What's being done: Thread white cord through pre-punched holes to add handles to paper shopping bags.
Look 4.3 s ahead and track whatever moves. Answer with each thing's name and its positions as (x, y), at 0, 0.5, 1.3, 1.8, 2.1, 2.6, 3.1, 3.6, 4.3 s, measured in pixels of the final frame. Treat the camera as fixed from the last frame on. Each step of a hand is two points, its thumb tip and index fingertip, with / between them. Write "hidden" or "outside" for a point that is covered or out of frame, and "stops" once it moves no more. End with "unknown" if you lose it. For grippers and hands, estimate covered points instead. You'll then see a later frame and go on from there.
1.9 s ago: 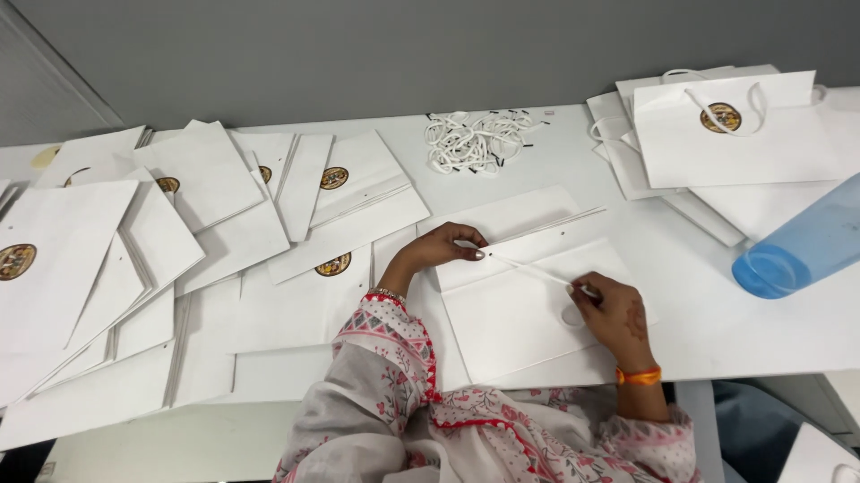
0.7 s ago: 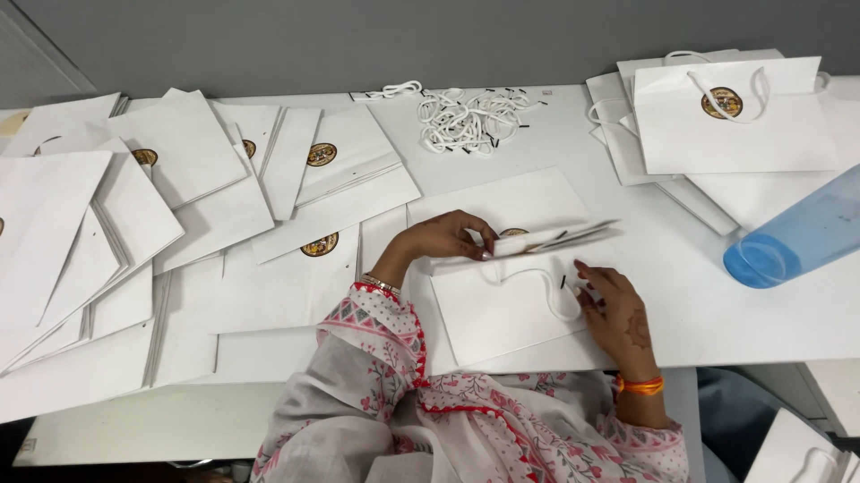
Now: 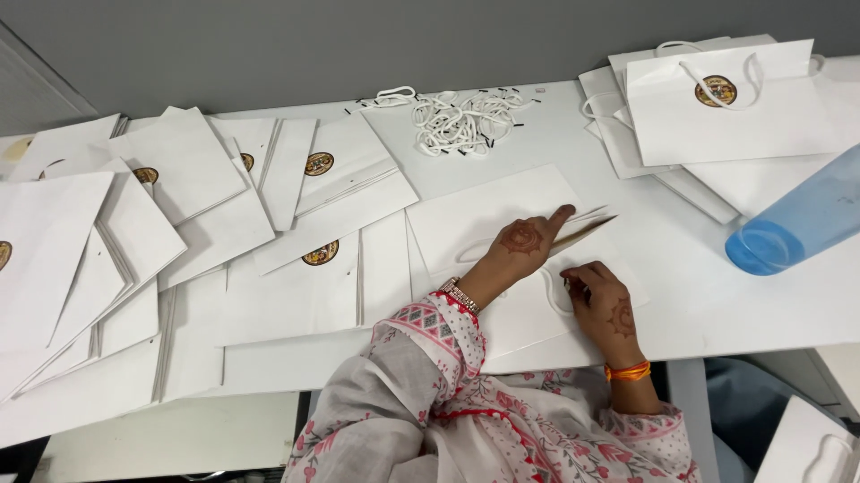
bundle of white paper bags: (521, 268) (509, 268) (519, 291) (511, 293) stops
white cord with black tips: (548, 284) (543, 286) (538, 299) (536, 298) (533, 298) (533, 297) (534, 297) (535, 298) (542, 300)
left hand: (558, 240)/(558, 222) (563, 248)/(558, 244) (553, 268)/(545, 269) (553, 273)/(549, 270) stops
right hand: (574, 288)/(565, 274) (579, 285)/(574, 268) (570, 289)/(564, 276) (569, 287)/(569, 272) (565, 289)/(573, 276) (562, 289)/(571, 282) (564, 288)/(566, 277) (559, 285)/(566, 278) (590, 292)/(588, 289)

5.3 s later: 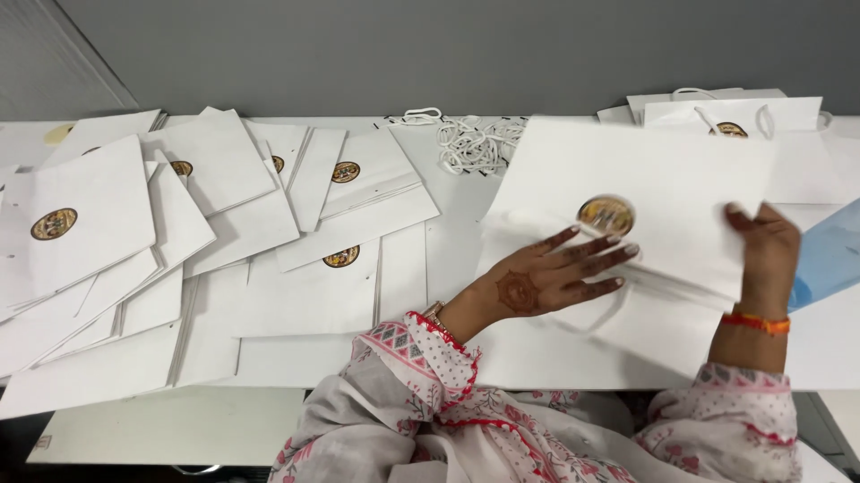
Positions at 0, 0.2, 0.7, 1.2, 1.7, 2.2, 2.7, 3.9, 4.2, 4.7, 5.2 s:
bundle of white paper bags: (625, 248) (702, 109) (736, 160) stops
white cord with black tips: (591, 326) (601, 115) (666, 121) stops
bundle of white paper bags: (363, 197) (363, 197) (363, 197) (372, 203) (362, 185) (538, 288) (529, 258) stops
white cord with black tips: hidden hidden hidden hidden hidden hidden hidden hidden (570, 86) (552, 219) (552, 238)
white cord with black tips: hidden hidden hidden hidden hidden hidden hidden hidden (577, 77) (550, 206) (543, 221)
white cord with black tips: hidden hidden hidden hidden hidden hidden hidden hidden (559, 98) (519, 189) (534, 190)
left hand: (591, 297)/(611, 290) (608, 382)/(601, 358) (538, 293)/(532, 281) (440, 253)/(417, 197) (397, 206)/(394, 182) (584, 345)/(583, 316) (523, 278)/(539, 253) (494, 281)/(489, 253) (497, 281)/(490, 248) (499, 281)/(492, 249) (502, 279)/(498, 246)
right hand: (726, 217)/(725, 210) (751, 194)/(737, 188) (575, 219)/(568, 212) (606, 244)/(606, 239) (630, 225)/(628, 217) (613, 207)/(603, 210) (595, 230)/(597, 219) (500, 173)/(503, 143) (575, 100)/(607, 44) (565, 203)/(557, 191) (580, 227)/(582, 218)

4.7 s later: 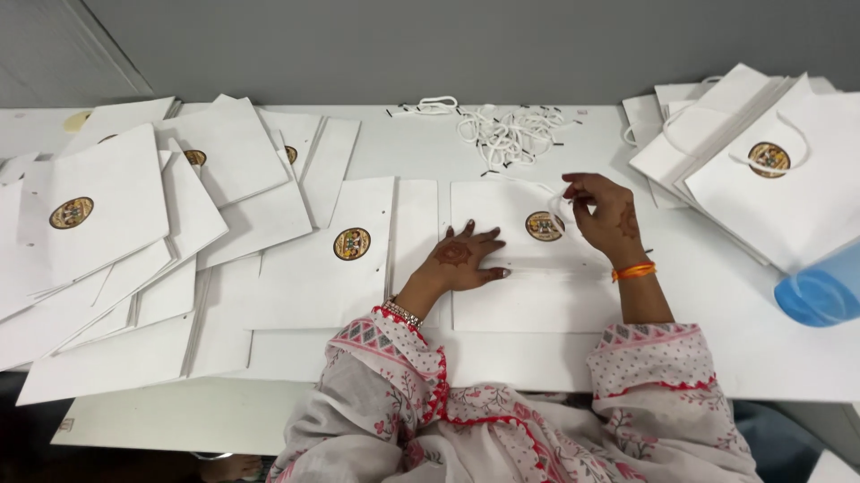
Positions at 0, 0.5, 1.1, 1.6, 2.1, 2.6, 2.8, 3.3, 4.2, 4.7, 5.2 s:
white cord with black tips: (564, 215) (564, 234) (564, 234) (564, 234) (564, 234) (564, 234) (564, 234) (564, 234) (598, 253) stops
white cord with black tips: (562, 201) (556, 216) (563, 205) (549, 210) (604, 211) (604, 211) (592, 211) (617, 214) (644, 225) stops
white cord with black tips: (531, 184) (548, 184) (547, 185) (547, 186) (735, 146) (678, 163) hidden hidden hidden hidden hidden
right hand: (578, 198)/(570, 186) (595, 223)/(597, 213) (605, 190)/(607, 181) (567, 214)/(560, 204) (684, 178)/(733, 144) (616, 195)/(648, 166) (564, 219)/(555, 203) (604, 212)/(597, 210) (539, 238)/(534, 229) (525, 276)/(517, 267) (523, 261)/(516, 259)

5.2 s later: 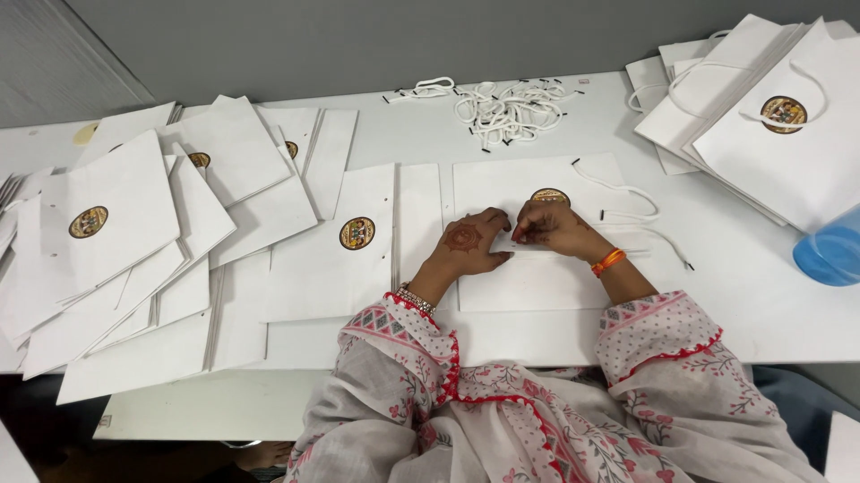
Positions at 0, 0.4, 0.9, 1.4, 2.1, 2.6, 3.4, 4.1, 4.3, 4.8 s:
left hand: (508, 259)/(504, 228) (508, 257)/(505, 224) (509, 257)/(505, 222) (505, 245)/(511, 232) (506, 241)/(511, 228) stops

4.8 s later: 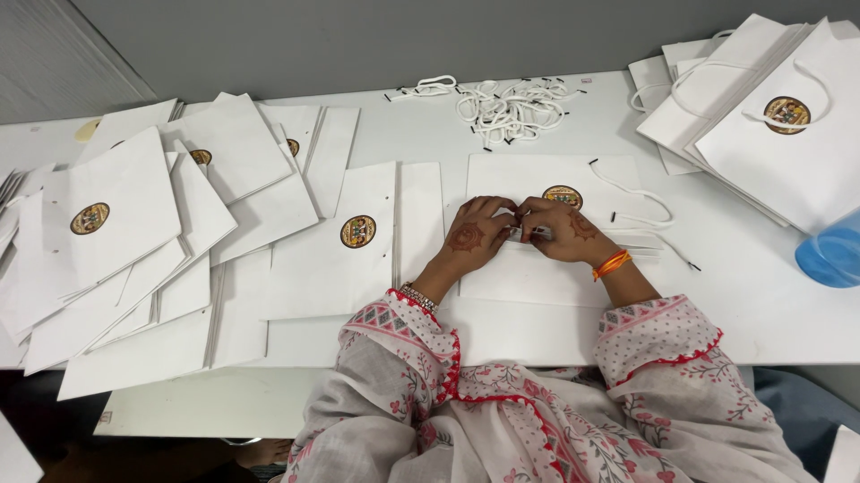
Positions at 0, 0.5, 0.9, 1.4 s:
white cord with black tips: (609, 231) (591, 210) (571, 185) (516, 175)
left hand: (508, 234)/(515, 225) (509, 241)/(509, 232) (525, 250)/(531, 222) (503, 215)/(490, 174)
right hand: (531, 243)/(526, 241) (553, 216)/(552, 206) (575, 187)/(571, 181) (563, 189)/(554, 182)

